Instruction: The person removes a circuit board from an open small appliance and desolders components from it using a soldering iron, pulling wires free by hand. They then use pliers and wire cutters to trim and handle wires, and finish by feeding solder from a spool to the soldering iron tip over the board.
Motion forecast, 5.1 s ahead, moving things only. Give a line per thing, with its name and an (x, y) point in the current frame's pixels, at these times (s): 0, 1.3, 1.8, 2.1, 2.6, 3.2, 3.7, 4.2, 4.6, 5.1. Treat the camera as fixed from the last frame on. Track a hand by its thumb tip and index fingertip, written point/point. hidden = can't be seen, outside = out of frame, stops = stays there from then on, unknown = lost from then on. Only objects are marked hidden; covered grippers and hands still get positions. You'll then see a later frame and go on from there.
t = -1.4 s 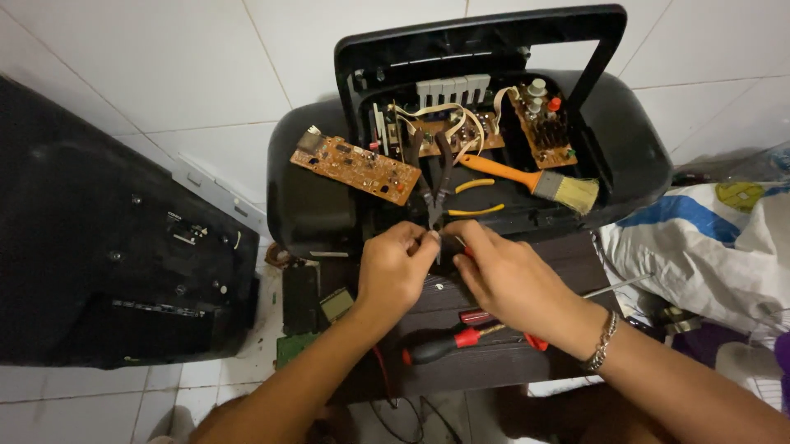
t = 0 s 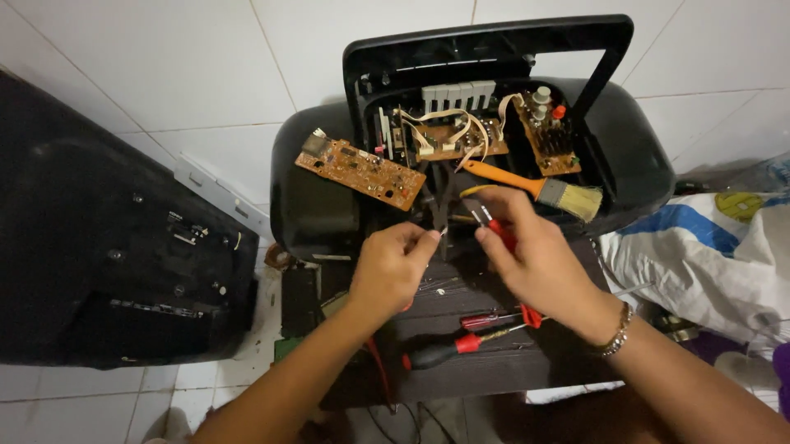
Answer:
red utility knife: (506, 244) (535, 253) (536, 269) (548, 249) (532, 264) (513, 250) (486, 271) (483, 276) stops
tiny wire-lead component: (443, 231) (476, 245) (476, 251) (487, 238) (476, 247) (448, 232) (440, 240) stops
left hand: (429, 238)/(431, 251) (462, 251)/(455, 249) (463, 260)/(469, 268) (417, 238)/(474, 249) (466, 257)/(463, 245) (434, 241)/(436, 238) (432, 241)/(435, 241) (439, 245)/(435, 243) stops
right hand: (479, 238)/(479, 195) (492, 252)/(507, 217) (487, 266)/(499, 240) (503, 242)/(529, 203) (488, 253)/(493, 211) (475, 233)/(484, 205) (447, 250)/(463, 227) (445, 258)/(459, 239) (446, 256)/(456, 242) (444, 259)/(451, 240)

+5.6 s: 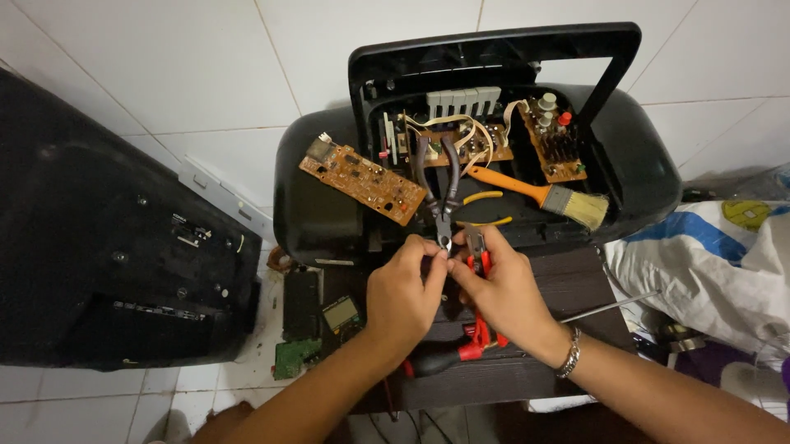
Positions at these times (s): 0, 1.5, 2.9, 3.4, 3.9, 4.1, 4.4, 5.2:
red utility knife: (481, 284) (479, 276) hidden hidden hidden hidden hidden (499, 298)
right hand: (450, 266)/(457, 244) (447, 245)/(451, 244) (463, 266)/(475, 271) (470, 266)/(470, 268) (468, 262)/(476, 267) (466, 268)/(472, 272) (479, 255)/(484, 259) (454, 263)/(462, 251)

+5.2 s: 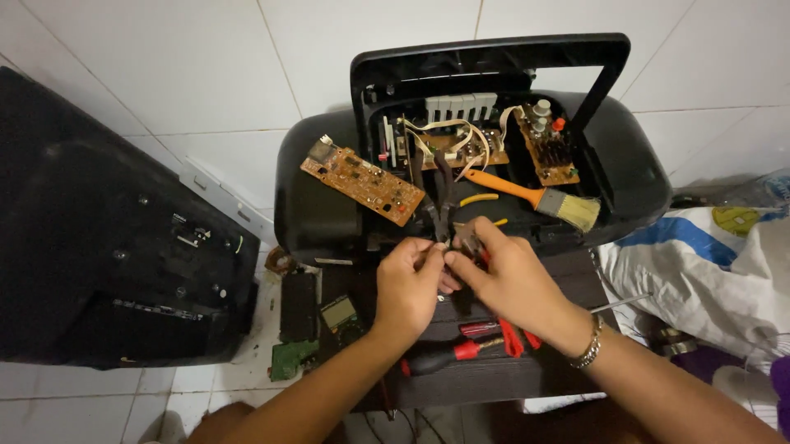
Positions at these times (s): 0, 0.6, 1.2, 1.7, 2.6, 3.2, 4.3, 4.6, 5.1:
red utility knife: (496, 296) (515, 260) (501, 265) (517, 292) (506, 268) (502, 289) (486, 290) (484, 291) (479, 291)
tiny wire-lead component: (444, 249) (439, 249) (454, 250) (460, 251) (461, 250) (447, 245) (441, 241) (442, 246) (441, 249)
left hand: (437, 248)/(444, 254) (429, 254)/(436, 273) (443, 251)/(456, 271) (452, 246)/(455, 243) (455, 252)/(451, 250) (440, 244)/(437, 243) (434, 242)/(432, 243) (438, 242)/(436, 239) (437, 248)/(434, 247)
right hand: (452, 262)/(460, 249) (480, 244)/(485, 218) (464, 260)/(475, 245) (473, 258)/(482, 234) (467, 252)/(480, 230) (458, 251)/(469, 233) (454, 247)/(456, 237) (444, 253)/(456, 234) (443, 259)/(452, 236)

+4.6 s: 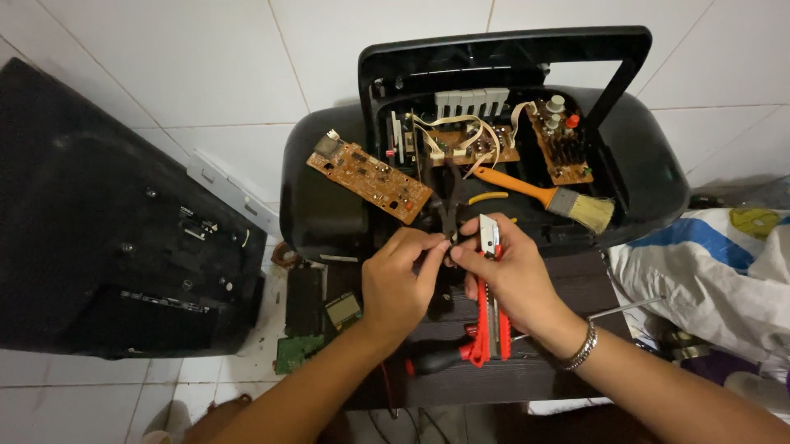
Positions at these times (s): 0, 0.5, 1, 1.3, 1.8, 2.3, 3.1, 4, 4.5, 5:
red utility knife: (491, 291) (488, 291) (485, 289) (484, 289) (484, 290) (491, 287) (491, 284) (524, 349) (524, 348) (530, 343)
left hand: (446, 241)/(443, 238) (444, 247)/(442, 246) (446, 247)/(443, 252) (446, 252)/(445, 250) (442, 247)/(448, 253) stops
right hand: (452, 252)/(463, 233) (450, 258)/(460, 235) (452, 261)/(458, 240) (453, 262)/(455, 243) (451, 264)/(454, 249) (463, 251)/(464, 237) (462, 243)/(459, 250) (468, 264)/(470, 256) (463, 270)/(465, 258) (478, 252)/(485, 240)

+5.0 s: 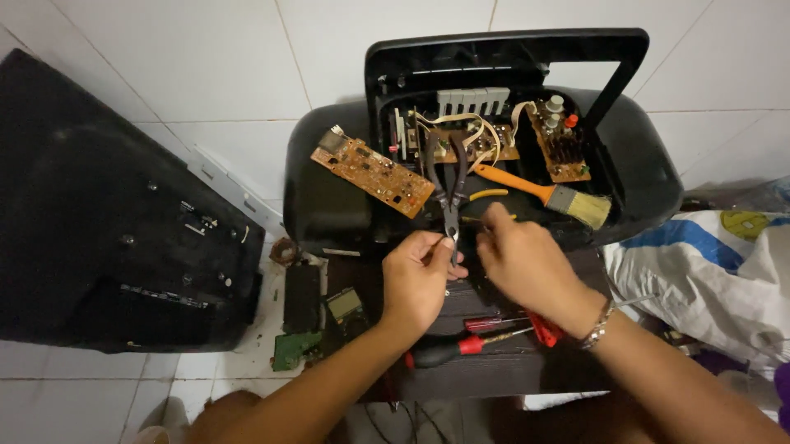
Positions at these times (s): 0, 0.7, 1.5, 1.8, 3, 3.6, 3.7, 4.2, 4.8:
red utility knife: (541, 326) (538, 327) (535, 272) (502, 279) stops
orange solder spool: hidden hidden hidden hidden (495, 199) (498, 198) (500, 195) (523, 190) (523, 190)
left hand: (447, 243)/(456, 247) (445, 239)/(452, 243) (447, 232)/(451, 246) (425, 239)/(429, 248) (439, 219)/(434, 216) (465, 212)/(464, 217) (474, 214)/(471, 215) (483, 195)/(484, 186) (280, 164)/(272, 158)
right hand: (481, 244)/(488, 233) (473, 258)/(475, 245) (472, 291)/(475, 293) (450, 291)/(447, 285) (499, 189)/(500, 189) (506, 202)/(489, 184) (493, 213)/(482, 197) (575, 180)/(577, 152) (579, 277)/(555, 286)

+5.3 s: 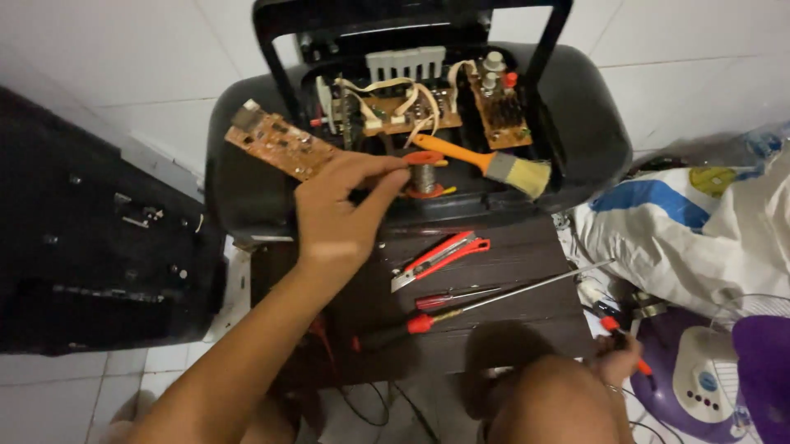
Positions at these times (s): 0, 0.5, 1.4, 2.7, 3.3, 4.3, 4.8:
orange soldering iron: (620, 337) (709, 168) (563, 216) stops
left hand: (402, 171)/(402, 163) (434, 209)/(430, 199) (433, 232)/(429, 238) stops
right hand: (639, 340)/(623, 329) (760, 171)/(733, 156) (584, 208)/(570, 210) stops

